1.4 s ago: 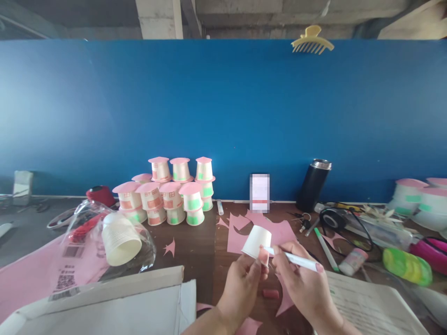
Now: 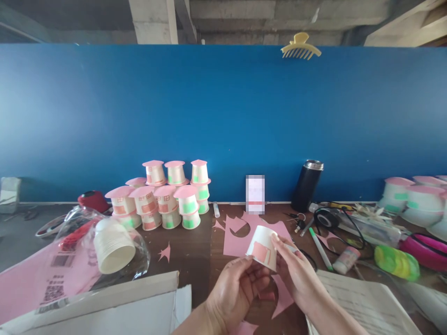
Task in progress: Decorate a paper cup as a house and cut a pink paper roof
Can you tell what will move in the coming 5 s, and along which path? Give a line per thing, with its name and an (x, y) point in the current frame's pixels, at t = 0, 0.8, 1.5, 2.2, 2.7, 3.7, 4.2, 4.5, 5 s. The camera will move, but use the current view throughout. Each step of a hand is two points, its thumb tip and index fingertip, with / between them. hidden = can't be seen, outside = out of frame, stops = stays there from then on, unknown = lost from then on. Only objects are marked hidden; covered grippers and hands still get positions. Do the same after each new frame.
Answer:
white paper cup with pink door: (263, 248) (253, 241) stops
white marker with pink end: (294, 258) (298, 254) (290, 260) (290, 260) (289, 260) (285, 263) (289, 259) (290, 259) (285, 262)
right hand: (272, 237)/(268, 237) (285, 247)/(282, 225) (270, 255)/(270, 253) (271, 254)/(270, 253) (269, 254)/(269, 255) (266, 257)/(269, 268) (270, 254)/(270, 258) (271, 253)/(270, 255) (268, 256)/(271, 267)

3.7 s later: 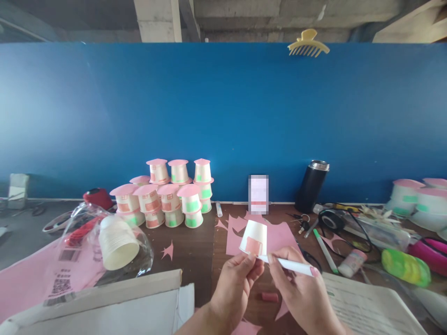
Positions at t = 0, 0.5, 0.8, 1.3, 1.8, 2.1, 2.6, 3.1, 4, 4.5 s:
right hand: (269, 258)/(272, 269) (274, 255)/(273, 259) (275, 254)/(274, 256) (271, 257)/(274, 268) (274, 255)/(276, 264) (275, 254)/(276, 259) (271, 257)/(277, 272) (275, 253)/(277, 260) (271, 256)/(277, 271) (276, 254)/(276, 260)

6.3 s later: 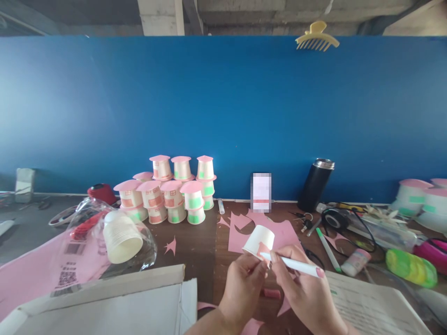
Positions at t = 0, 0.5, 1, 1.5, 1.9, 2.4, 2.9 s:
white marker with pink end: (292, 263) (296, 261) (296, 260) (303, 262) (295, 265) stops
right hand: (274, 258)/(275, 265) (276, 255)/(278, 264) (277, 251)/(278, 262) (281, 253)/(280, 253) (274, 258)/(273, 260) (275, 257)/(277, 268) (273, 257)/(275, 267)

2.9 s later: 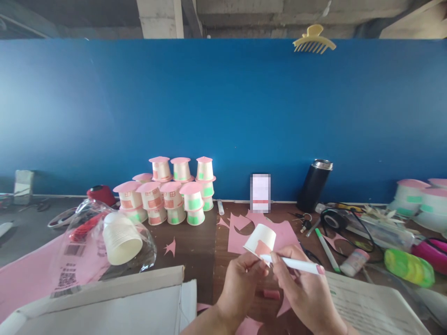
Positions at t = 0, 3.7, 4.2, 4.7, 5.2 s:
white paper cup with pink door: (261, 242) (251, 244) (253, 247) stops
white marker with pink end: (293, 263) hidden hidden (293, 261) (288, 255)
left hand: (268, 261)/(267, 272) (242, 236)/(250, 242) stops

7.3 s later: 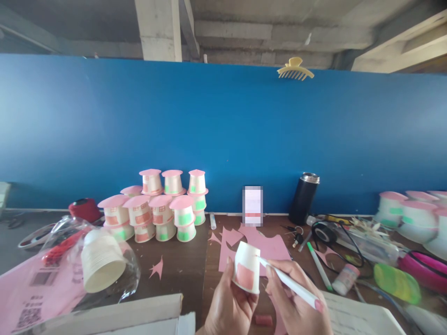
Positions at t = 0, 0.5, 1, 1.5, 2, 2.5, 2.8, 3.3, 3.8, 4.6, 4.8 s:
white marker with pink end: (291, 284) (290, 283) (289, 283) (289, 283) (288, 285) (287, 286) (286, 287) (287, 288) (298, 292) (294, 286) (293, 286)
right hand: (271, 274)/(268, 268) (270, 273)/(267, 267) (269, 273)/(267, 269) (269, 274)/(266, 271) (268, 275)/(266, 273) (266, 277)/(264, 276) (266, 279)/(263, 278) (265, 278)/(263, 278) (274, 278)/(272, 271) (274, 275)/(272, 266) (273, 274)/(272, 267)

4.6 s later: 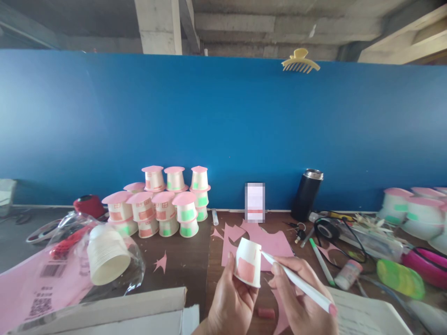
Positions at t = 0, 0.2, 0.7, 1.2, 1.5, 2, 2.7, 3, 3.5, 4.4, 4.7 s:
left hand: (235, 253)/(239, 252) (234, 253)/(239, 253) (234, 252)/(239, 252) (237, 253)/(241, 254) (238, 252)/(243, 254) (239, 252)/(244, 254) (239, 252)/(249, 254) (239, 253)/(249, 255) (238, 251)/(250, 254) (236, 251)/(248, 254) (237, 251)/(245, 254)

